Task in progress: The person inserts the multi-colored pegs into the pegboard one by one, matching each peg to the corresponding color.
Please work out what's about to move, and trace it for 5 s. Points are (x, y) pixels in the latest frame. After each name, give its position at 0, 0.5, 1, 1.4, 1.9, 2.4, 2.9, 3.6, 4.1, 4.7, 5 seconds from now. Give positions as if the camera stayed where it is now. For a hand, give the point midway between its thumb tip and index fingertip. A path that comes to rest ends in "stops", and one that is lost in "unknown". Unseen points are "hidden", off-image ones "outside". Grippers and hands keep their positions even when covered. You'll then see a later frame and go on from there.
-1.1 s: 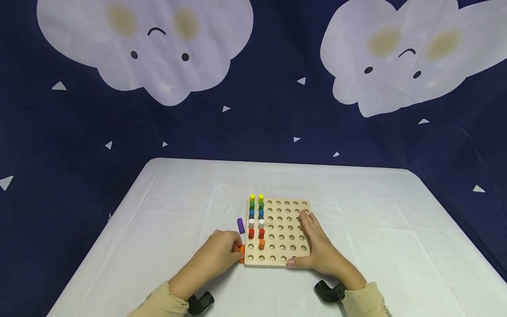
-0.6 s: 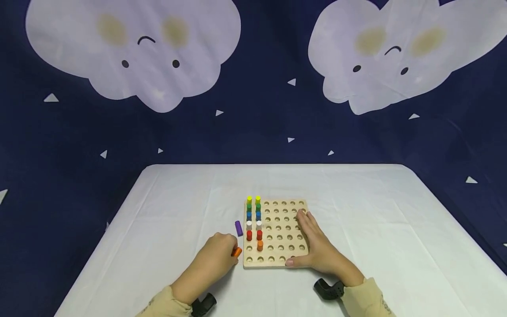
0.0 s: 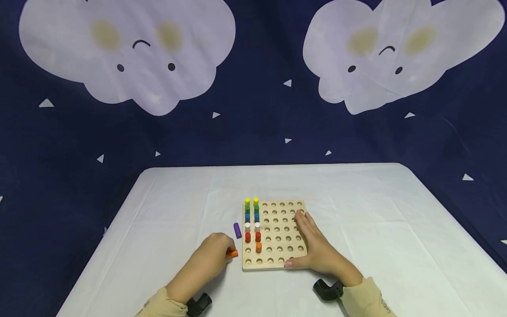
orange peg: (234, 254) (235, 243) (246, 241) (248, 243) stops
purple peg: hidden hidden hidden hidden hidden hidden (227, 241) (232, 238) (250, 256) (259, 253) (257, 252)
left hand: (234, 259) (237, 249) (249, 249) (250, 249) (250, 249) (249, 250) (232, 241) (235, 243) (254, 262) (262, 260) (261, 259)

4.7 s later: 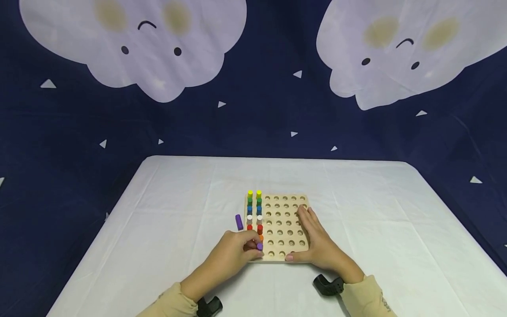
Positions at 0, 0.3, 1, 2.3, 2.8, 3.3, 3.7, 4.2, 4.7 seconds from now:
purple peg: (238, 222) (238, 222) (238, 222) (239, 224) (236, 226) (237, 224) (243, 240) (249, 249) (249, 251)
left hand: (263, 254) (262, 253) (262, 253) (240, 226) (240, 229) (240, 229) (246, 245) (252, 253) (252, 255)

